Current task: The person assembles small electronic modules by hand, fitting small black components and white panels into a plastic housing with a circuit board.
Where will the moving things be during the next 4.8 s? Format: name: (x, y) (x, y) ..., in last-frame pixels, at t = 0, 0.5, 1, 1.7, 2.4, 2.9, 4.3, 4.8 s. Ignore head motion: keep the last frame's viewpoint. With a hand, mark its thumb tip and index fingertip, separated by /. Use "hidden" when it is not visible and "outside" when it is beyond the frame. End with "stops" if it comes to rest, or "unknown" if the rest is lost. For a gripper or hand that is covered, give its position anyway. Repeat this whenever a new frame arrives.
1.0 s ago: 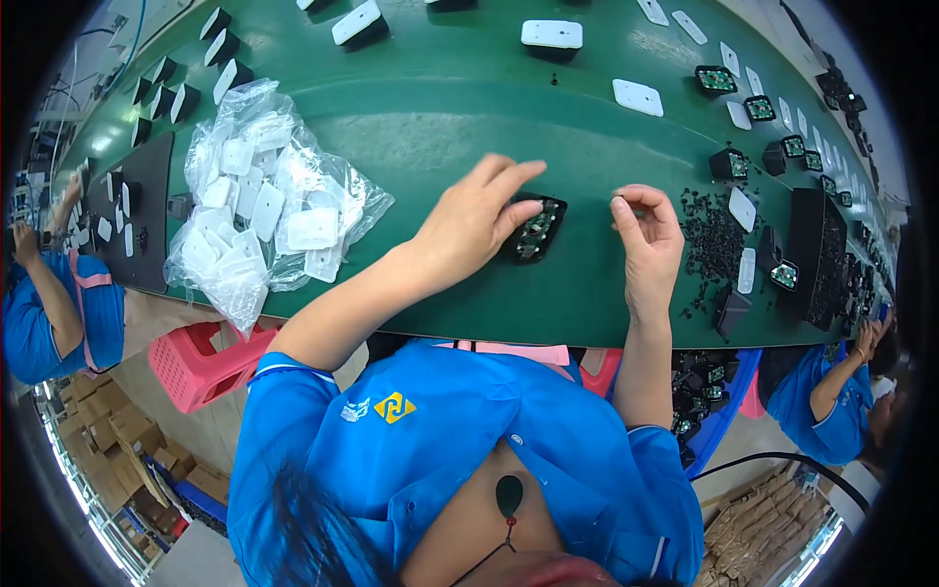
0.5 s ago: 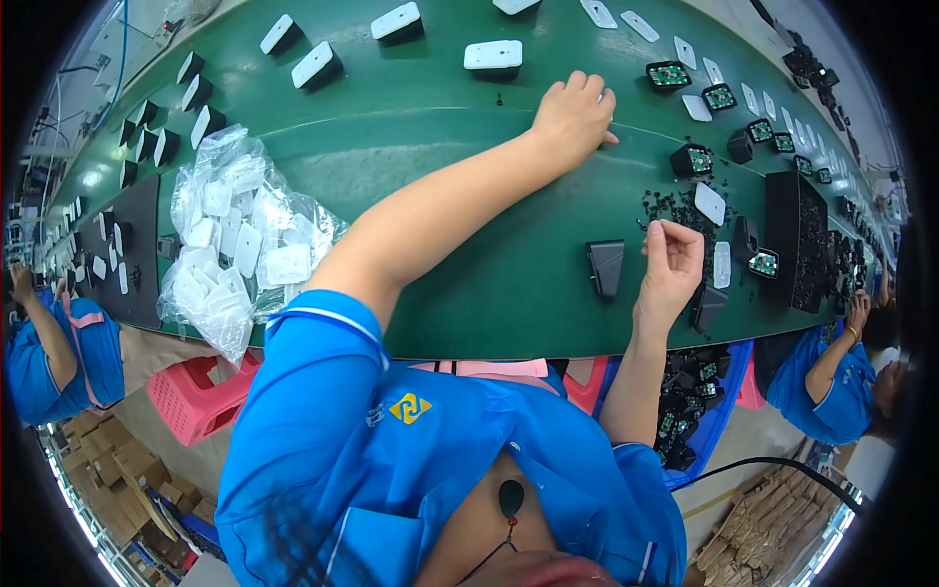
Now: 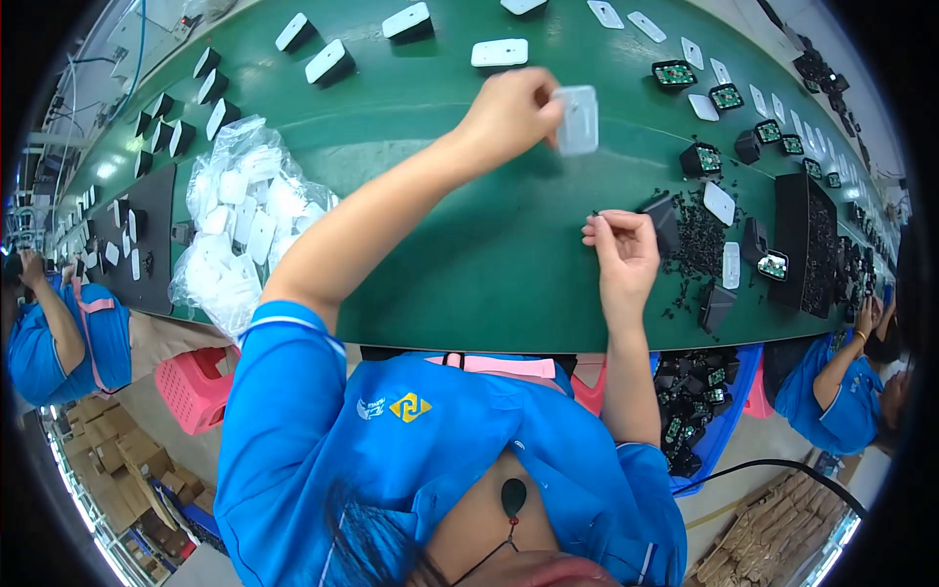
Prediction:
black housing with circuit board: (660, 225) (660, 225) (660, 225) (660, 225) (660, 225) hidden (465, 202) (450, 205)
white plastic panel: (577, 120) (481, 236) (481, 244) (483, 245) (488, 257) (454, 216) (448, 207) (417, 145)
small black component: (594, 214) (487, 234) (478, 253) (478, 257) (461, 225) (451, 207) hidden hidden
left hand: (556, 108)/(551, 108) (472, 248)/(480, 235) (471, 260)/(473, 254) (471, 262)/(470, 257) (473, 264)/(474, 261) (442, 186)/(446, 185) (426, 225)/(434, 180) (427, 224)/(442, 188)
right hand: (597, 220)/(604, 216) (497, 247)/(508, 243) (486, 263)/(493, 262) (484, 262)/(493, 262) (489, 264)/(501, 256) (616, 203)/(629, 165) (502, 214)/(490, 179) (490, 218)/(471, 187)

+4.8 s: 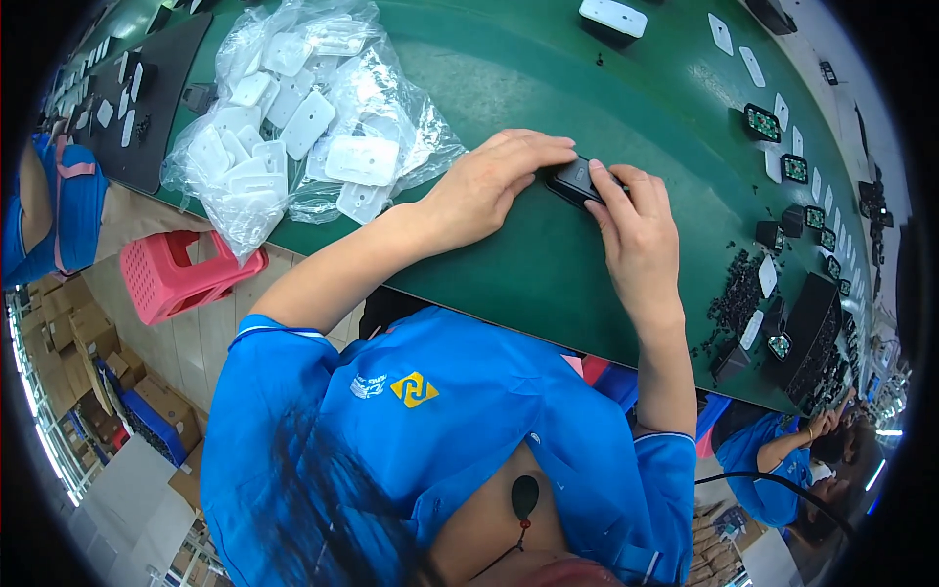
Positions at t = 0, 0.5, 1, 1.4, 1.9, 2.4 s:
black housing with circuit board: (577, 179) (599, 165) outside hidden hidden hidden
white plastic panel: (546, 91) (530, 27) outside outside stops
small black component: (600, 60) (600, 60) (600, 60) (600, 60) (593, 86) (584, 116)
white plastic panel: hidden hidden hidden hidden (318, 119) (333, 97)
left hand: (527, 181)/(565, 153) (565, 167)/(580, 132) outside outside (323, 123)/(315, 111) (323, 126)/(321, 111)
right hand: (597, 205)/(596, 168) (613, 164)/(607, 140) (698, 203)/(685, 188) (617, 75)/(622, 81) (584, 43)/(591, 46) (591, 120)/(589, 105)

